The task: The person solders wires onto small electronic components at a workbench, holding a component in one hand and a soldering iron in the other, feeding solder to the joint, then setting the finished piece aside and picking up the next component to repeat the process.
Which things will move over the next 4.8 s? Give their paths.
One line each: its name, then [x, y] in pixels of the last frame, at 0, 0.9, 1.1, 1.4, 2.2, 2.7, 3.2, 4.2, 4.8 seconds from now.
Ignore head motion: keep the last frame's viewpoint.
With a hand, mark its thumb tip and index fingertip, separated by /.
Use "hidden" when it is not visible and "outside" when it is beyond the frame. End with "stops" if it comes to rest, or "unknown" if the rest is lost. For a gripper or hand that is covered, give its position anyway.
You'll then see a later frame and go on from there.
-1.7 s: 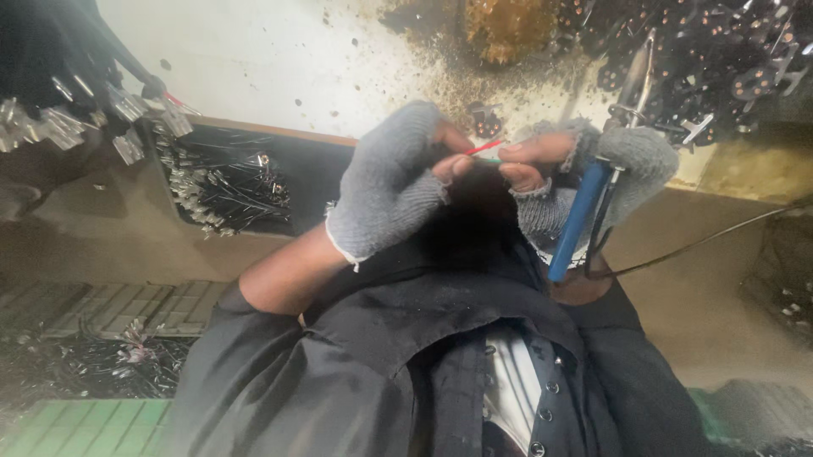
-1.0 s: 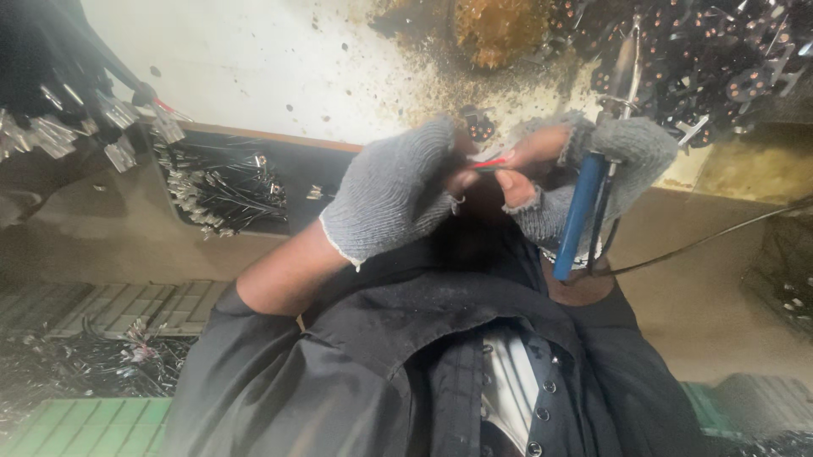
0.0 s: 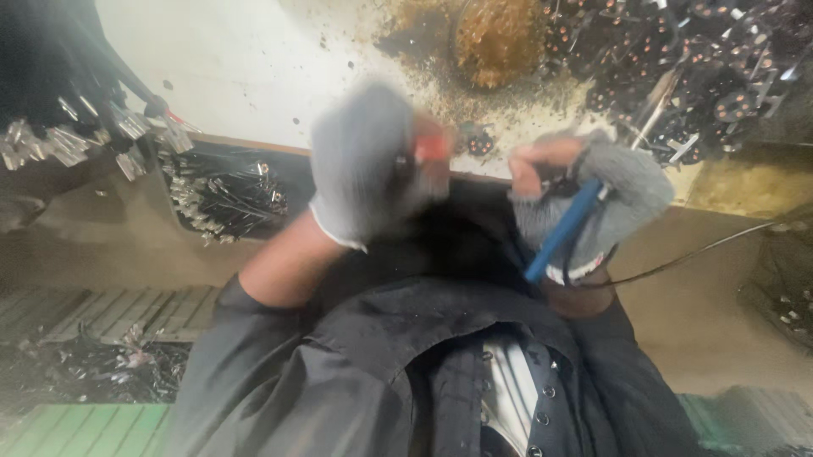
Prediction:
blue-handled soldering iron: [600, 182] [537, 169] [573, 179] [541, 207] [513, 221] [522, 223] [516, 224] [584, 175] [570, 143]
cable with red and green wires: [419, 150] [420, 159] [451, 166] [452, 164] [461, 167] [464, 161] stops
left hand: [454, 148]/[440, 138] [443, 162]/[432, 149] [453, 175]/[442, 159] [448, 179]/[439, 156] [452, 175]/[446, 154] [458, 168]/[448, 151] [457, 166]/[446, 155] [458, 170]/[447, 152] [467, 169]/[447, 155]
right hand: [507, 156]/[549, 145] [469, 159]/[494, 138] [497, 206]/[503, 157] [495, 239]/[525, 185] [495, 209]/[495, 224] [505, 211]/[506, 201] [493, 221]/[500, 222] [518, 178]/[522, 165] [467, 158]/[489, 150]

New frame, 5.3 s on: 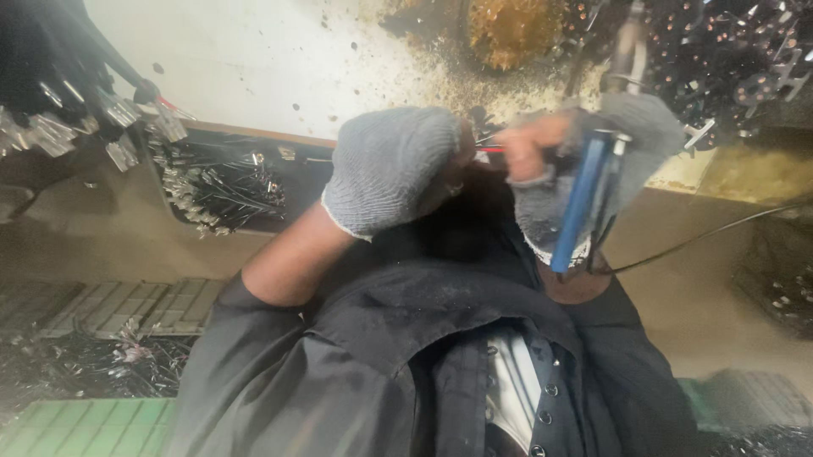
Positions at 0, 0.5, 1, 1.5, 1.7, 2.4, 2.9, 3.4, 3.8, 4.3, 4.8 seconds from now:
blue-handled soldering iron: [598, 137] [597, 154] [597, 154] [590, 180] [627, 157] [604, 172] [609, 165] [614, 191] [547, 160] [542, 158] [533, 214]
cable with red and green wires: [480, 149] [481, 162] [476, 162] [468, 175] [421, 76] [423, 39] [429, 45] [456, 193] [465, 144] stops
small round black component: [478, 119] [501, 118] [487, 96] [461, 103] hidden hidden hidden [511, 159] [477, 133] [475, 125] [477, 125]
left hand: [460, 165]/[453, 149] [465, 164]/[459, 158] [466, 167]/[457, 157] [476, 178]/[456, 181] [457, 94]/[435, 101] [467, 42]/[439, 42] [457, 43]/[446, 43] [490, 214]/[471, 209] [463, 166]/[453, 159] [459, 162]/[458, 132] [461, 153]/[462, 134]
right hand: [494, 152]/[514, 147] [489, 161]/[507, 153] [489, 163]/[505, 155] [484, 176]/[498, 165] [530, 140]/[548, 129] [507, 155]/[520, 143] [509, 153]/[528, 135] [523, 150]/[510, 148] [495, 146]/[499, 122] [496, 140]/[496, 150] [507, 227]/[528, 181]

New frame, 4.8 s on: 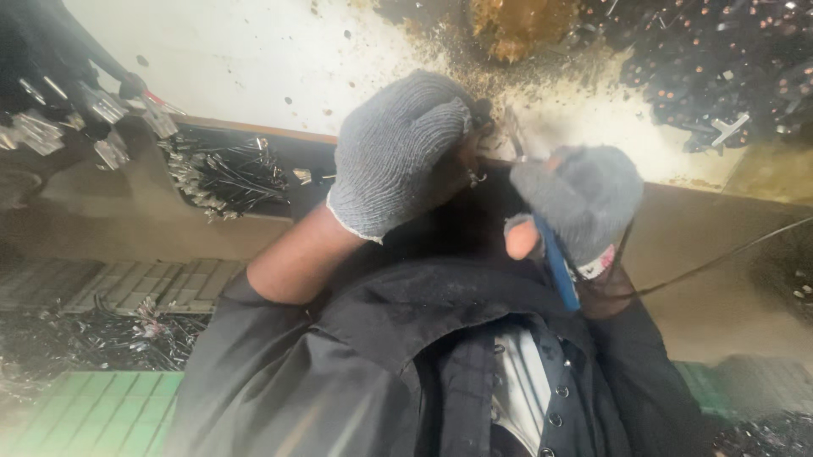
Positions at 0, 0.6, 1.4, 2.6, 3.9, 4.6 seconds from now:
blue-handled soldering iron: [541, 213] [523, 215] [525, 217] [730, 159] outside [600, 157]
left hand: [466, 146]/[466, 127] [470, 153]/[469, 129] [470, 155]/[476, 117] [467, 133]/[472, 125] [475, 127]/[471, 124] [468, 141]/[469, 124]
right hand: [512, 228]/[537, 177] [508, 209]/[508, 214] [497, 212]/[500, 209] [631, 118]/[681, 120] [657, 100]/[697, 97] [514, 143]/[530, 126]

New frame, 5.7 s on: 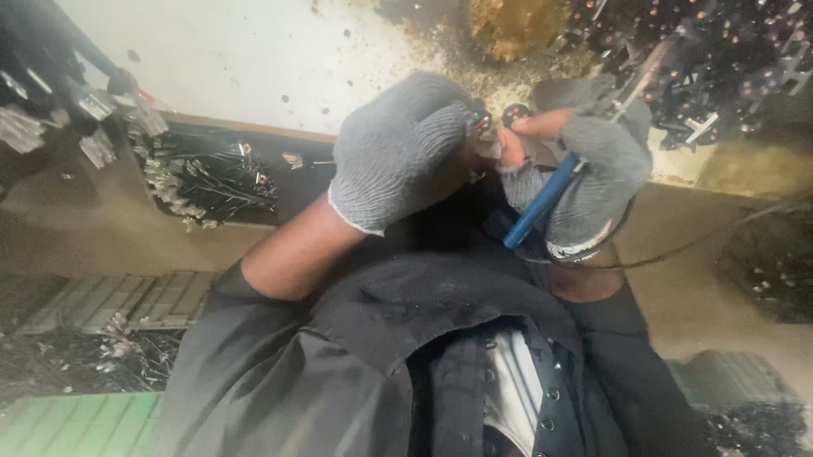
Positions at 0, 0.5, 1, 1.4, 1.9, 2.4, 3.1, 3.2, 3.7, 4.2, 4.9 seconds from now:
blue-handled soldering iron: [584, 150] [585, 156] [550, 147] [543, 147] [577, 163] [584, 165] [601, 173] [609, 170] [600, 165] [606, 166] [584, 156]
cable with red and green wires: [478, 128] [449, 145] hidden hidden hidden hidden hidden hidden hidden hidden hidden
cable with red and green wires: hidden hidden hidden hidden hidden [485, 177] [484, 141] [469, 164] [467, 152] [475, 160] [414, 49]
small round black component: [481, 121] [497, 142] hidden hidden hidden hidden hidden hidden hidden hidden hidden
small round black component: [516, 117] [517, 115] [500, 115] [486, 115] stops
left hand: [466, 139]/[466, 119] [424, 190]/[427, 140] [534, 168]/[553, 121] [32, 6]/outside [166, 57]/[150, 78] [466, 204]/[472, 172] [481, 167]/[486, 148] [487, 174]/[473, 112] [471, 166]/[464, 147] [479, 174]/[466, 151] [457, 65]/[442, 62]
right hand: [497, 138]/[525, 122] [505, 156]/[525, 124] [503, 112]/[533, 116] [490, 132]/[500, 143] [482, 156]/[531, 157] [496, 172]/[502, 149] [508, 167]/[516, 160] [510, 174]/[518, 168] [505, 172]/[512, 163] [505, 174]/[518, 165] [506, 138]/[515, 132]

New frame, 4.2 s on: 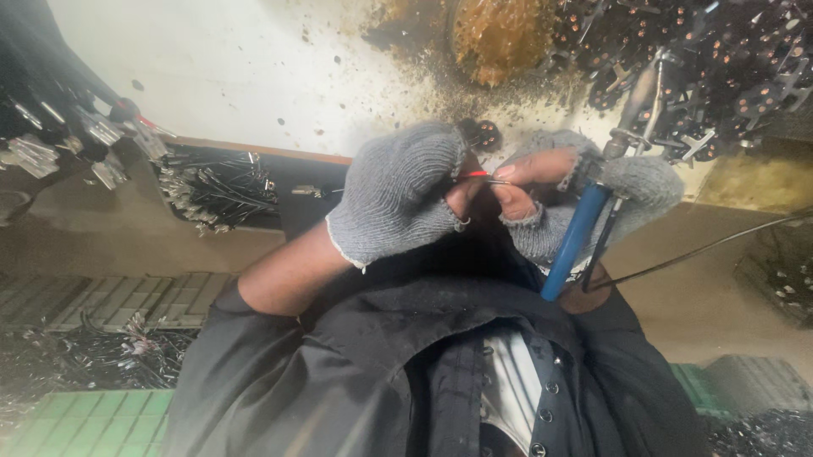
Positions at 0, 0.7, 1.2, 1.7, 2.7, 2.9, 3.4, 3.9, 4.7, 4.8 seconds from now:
blue-handled soldering iron: [602, 182] [578, 172] [544, 157] [583, 196] [524, 222] [519, 223] [535, 224] [520, 222] [536, 212] [533, 216]
cable with red and green wires: [470, 175] [404, 73] [419, 64] [454, 159] [464, 168] [464, 168] [469, 165] [469, 169] [470, 161] [469, 161]
left hand: [473, 190]/[460, 168] [446, 87]/[431, 85] [467, 60]/[446, 68] [459, 164]/[442, 150] [457, 182]/[446, 162] [461, 183]/[455, 155] [464, 175]/[454, 154] [463, 184]/[452, 160] [462, 175]/[461, 147] [461, 171]/[457, 151]
right hand: [500, 189]/[514, 180] [501, 154]/[509, 148] [505, 161]/[507, 142] [495, 208]/[512, 150] [495, 236]/[512, 191] [492, 233]/[509, 193] [505, 230]/[519, 204] [493, 222]/[501, 210] [503, 203]/[516, 178] [496, 205]/[507, 176]

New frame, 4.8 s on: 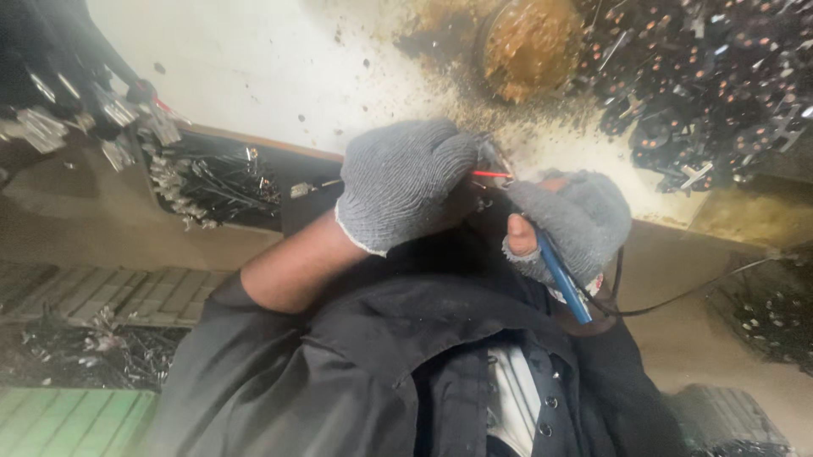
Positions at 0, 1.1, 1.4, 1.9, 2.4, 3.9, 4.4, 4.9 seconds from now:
blue-handled soldering iron: [537, 231] [574, 185] [607, 211] [588, 207] [602, 200] [580, 191] [588, 200] [541, 211]
cable with red and green wires: [478, 174] [472, 188] [474, 188] [473, 195] [484, 194] [437, 60] [443, 200] [473, 238]
small round black component: [486, 150] [481, 143] [489, 139] [487, 140] [506, 138] hidden [492, 139] [501, 198]
left hand: [469, 182]/[468, 163] [468, 209]/[488, 152] [468, 201]/[462, 174] [455, 220]/[460, 196] [482, 208]/[471, 194] [469, 74]/[450, 60] [462, 222]/[439, 208] [472, 249]/[454, 231]
right hand: [503, 218]/[515, 191] [493, 176]/[501, 153] [501, 194]/[515, 172] [497, 198]/[506, 197] [505, 199]/[513, 197] [500, 191]/[501, 173] [493, 185]/[521, 148] [495, 188]/[496, 167]

